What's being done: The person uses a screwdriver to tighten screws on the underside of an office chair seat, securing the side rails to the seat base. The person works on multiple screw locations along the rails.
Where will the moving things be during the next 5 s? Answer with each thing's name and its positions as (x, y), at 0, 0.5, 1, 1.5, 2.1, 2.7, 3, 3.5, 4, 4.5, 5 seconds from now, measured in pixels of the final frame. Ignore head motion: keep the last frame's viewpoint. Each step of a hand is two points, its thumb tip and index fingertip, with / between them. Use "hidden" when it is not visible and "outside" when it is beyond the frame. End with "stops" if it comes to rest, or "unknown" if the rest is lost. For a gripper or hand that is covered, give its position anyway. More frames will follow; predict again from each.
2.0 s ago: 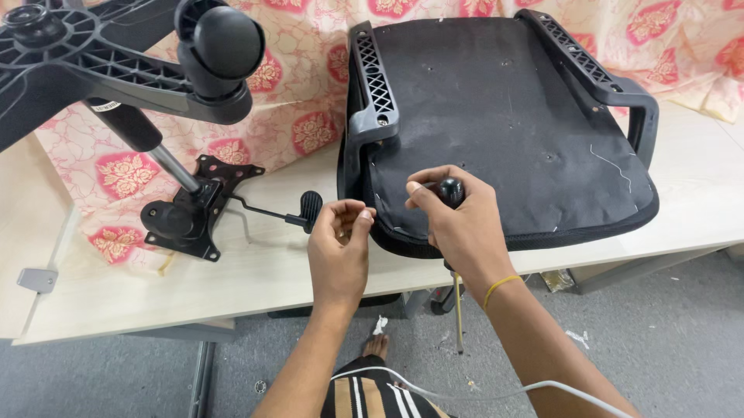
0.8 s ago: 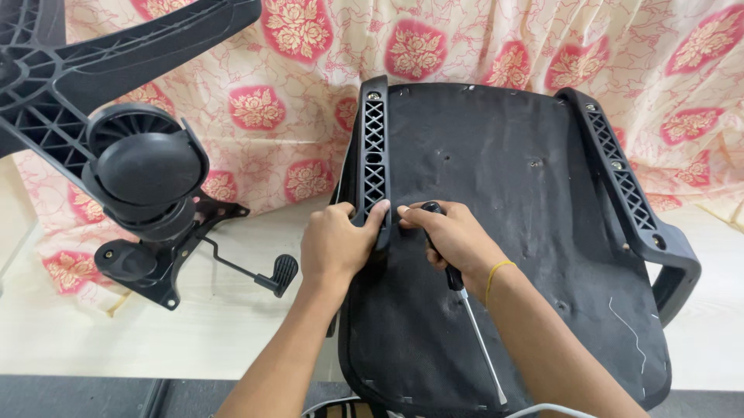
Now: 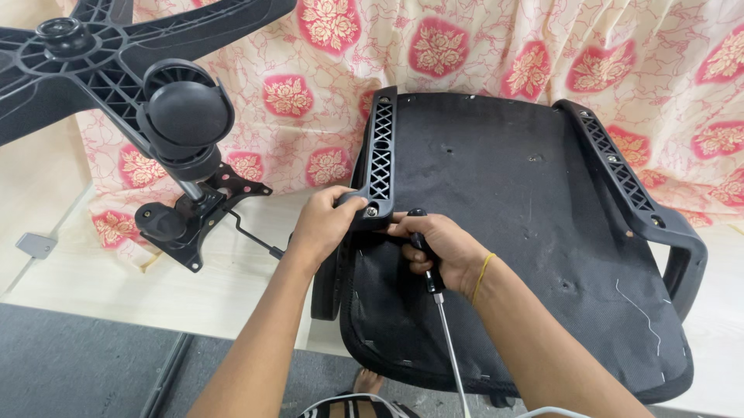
black-handled screwdriver: (436, 295) (431, 290) (429, 288) (429, 288) (428, 286) (460, 240) (453, 173) (454, 163) (475, 175) (474, 181) (480, 161)
small metal screw: (371, 211) (371, 211) (370, 212) (357, 186) (340, 202) (338, 206) (337, 205) (334, 203) stops
left hand: (361, 199)/(360, 198) (359, 203)/(351, 184) (369, 217)/(368, 207) (356, 195)/(352, 188) (366, 210)/(349, 210) (364, 212)/(364, 205) (360, 207)/(370, 206) (356, 206)/(367, 206) (379, 224)/(372, 216) (378, 215)/(373, 206) (384, 230)/(371, 188)
right hand: (396, 227)/(390, 228) (396, 226)/(400, 222) (403, 219)/(397, 219) (410, 220)/(402, 219) (407, 191)/(389, 213) (441, 155)/(437, 168) (510, 80)/(514, 77) (521, 79)/(529, 77) (555, 113)/(564, 122) (521, 152)/(532, 146) (445, 165)/(439, 171)

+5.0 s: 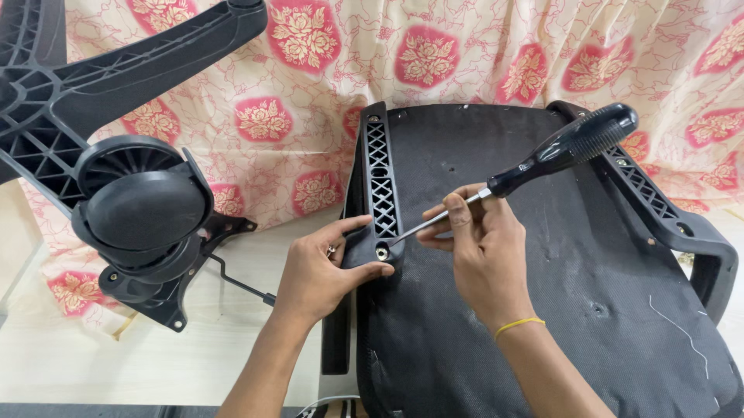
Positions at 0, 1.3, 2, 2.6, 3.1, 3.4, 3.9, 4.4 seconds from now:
black-handled screwdriver: (493, 189) (483, 187) (450, 159) (366, 186) (422, 139) (425, 142) (493, 213) (481, 180)
left hand: (391, 272)/(369, 224) (392, 266)/(373, 239) stops
right hand: (455, 197)/(446, 202) (441, 199)/(437, 203) (413, 182)/(417, 195) (363, 217)/(372, 205) (393, 171)/(408, 186) (402, 173)/(408, 187) (442, 214)/(441, 226) (437, 196)/(437, 206)

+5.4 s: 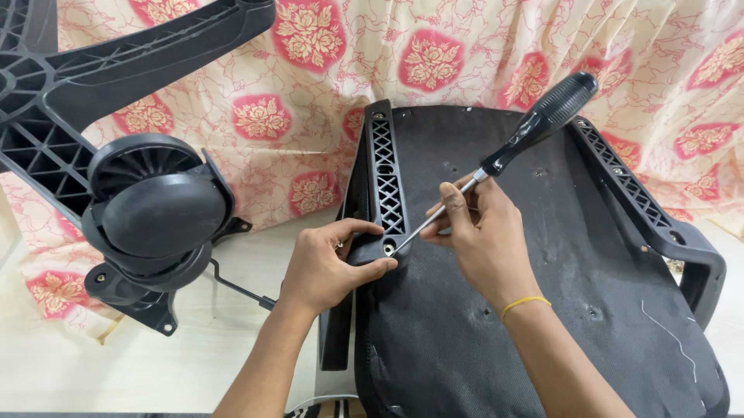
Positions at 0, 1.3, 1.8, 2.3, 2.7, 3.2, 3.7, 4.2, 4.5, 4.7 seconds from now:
black-handled screwdriver: (488, 170) (472, 247) (470, 165) (477, 181) (454, 165) (474, 154) (515, 158) (443, 212) (432, 215) (439, 216)
small metal screw: (338, 244) hidden hidden hidden hidden (340, 243) (336, 249) (321, 264) (331, 258) (335, 265)
left hand: (393, 267)/(377, 235) (394, 266)/(379, 239) (394, 265)/(380, 238) (392, 261)/(378, 234) (393, 262)/(380, 235) (391, 264)/(380, 234) (393, 264)/(368, 234) (384, 276)/(347, 238) (385, 278)/(357, 251) (394, 283)/(362, 260)
right hand: (445, 186)/(446, 196) (435, 243)/(427, 243) (439, 180)/(434, 197) (442, 193)/(434, 205) (422, 184)/(421, 199) (444, 174)/(436, 194) (485, 175)/(473, 199) (441, 225)/(428, 247) (433, 224)/(428, 245) (442, 228)/(436, 248)

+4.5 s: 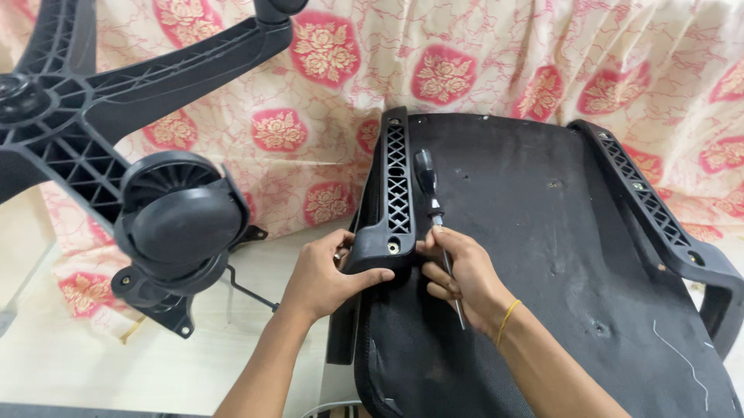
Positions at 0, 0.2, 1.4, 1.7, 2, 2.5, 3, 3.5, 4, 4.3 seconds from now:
black-handled screwdriver: (436, 217) (443, 219) (448, 242) (449, 240) (524, 211) (664, 221) outside (736, 284) (709, 291) (712, 290)
black lattice armrest rail: (396, 187) (398, 192) (398, 200) (398, 203) (399, 209) stops
small metal screw: (337, 257) (341, 263) hidden hidden (463, 193) (608, 235) (742, 237) (693, 287) (676, 293) (679, 291)
left hand: (388, 277)/(363, 251) (397, 282)/(368, 260) (406, 189)/(379, 212) (365, 170)/(364, 184) (474, 191)/(476, 166) (611, 245)/(628, 160) outside/(708, 191) outside/(722, 218) (712, 251)/(693, 222) (699, 252)/(680, 225)
right hand: (438, 226)/(432, 246) (446, 230)/(440, 250) (453, 240)/(453, 282) (453, 240)/(456, 282) (511, 216)/(487, 247) (616, 234)/(606, 236) outside/(743, 244) (701, 286)/(693, 287) (680, 294)/(677, 296) (685, 293)/(683, 294)

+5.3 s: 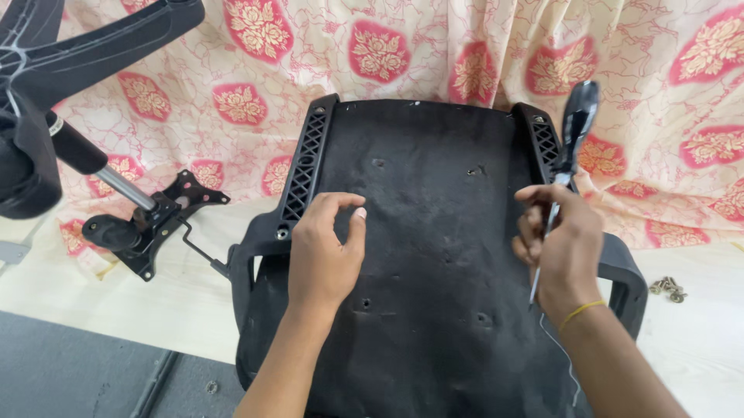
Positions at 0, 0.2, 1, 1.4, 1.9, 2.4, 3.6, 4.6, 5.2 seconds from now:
black-handled screwdriver: (563, 178) (448, 185) (424, 190) (433, 202) (420, 107) (411, 60) outside outside outside
black lattice armrest rail: (301, 178) (301, 178) (309, 166) (310, 167) (315, 155) (322, 124) (316, 92) (318, 107) (319, 114)
left hand: (359, 211)/(358, 200) (309, 195)/(276, 172) (319, 169)/(281, 167) (318, 170)/(273, 139) (322, 165)/(287, 125) (324, 135)/(290, 97) (326, 76)/(323, 60) (310, 19)/(312, 11) (322, 20)/(318, 4)
right hand: (558, 189)/(526, 198) (449, 190)/(420, 206) (419, 200)/(394, 211) (424, 212)/(402, 223) (415, 120)/(389, 141) (402, 70)/(377, 87) outside/(374, 19) outside outside

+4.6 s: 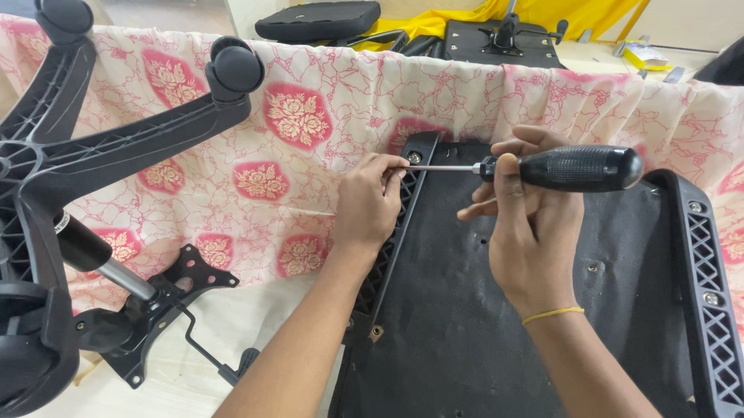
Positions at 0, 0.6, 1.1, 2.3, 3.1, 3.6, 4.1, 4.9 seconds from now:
black-handled screwdriver: (488, 168) (488, 146) (468, 119) (445, 93) (451, 99) (428, 127) (418, 139) (410, 151)
black lattice armrest rail: (387, 242) (379, 241) (378, 240) (376, 244) (380, 246) (370, 283) (373, 300) (374, 299)
left hand: (400, 169)/(402, 161) (402, 163)/(399, 147) (405, 161)/(408, 147) (404, 158)/(406, 144) (423, 190)/(402, 144) (405, 226)/(384, 182) (399, 238)/(374, 196) (404, 240)/(383, 203)
right hand: (503, 155)/(513, 132) (513, 128)/(570, 126) (483, 91)/(542, 88) (465, 50)/(508, 1) (477, 49)/(511, 10) (462, 85)/(457, 108) (448, 124)/(432, 134) (418, 94)/(433, 94)

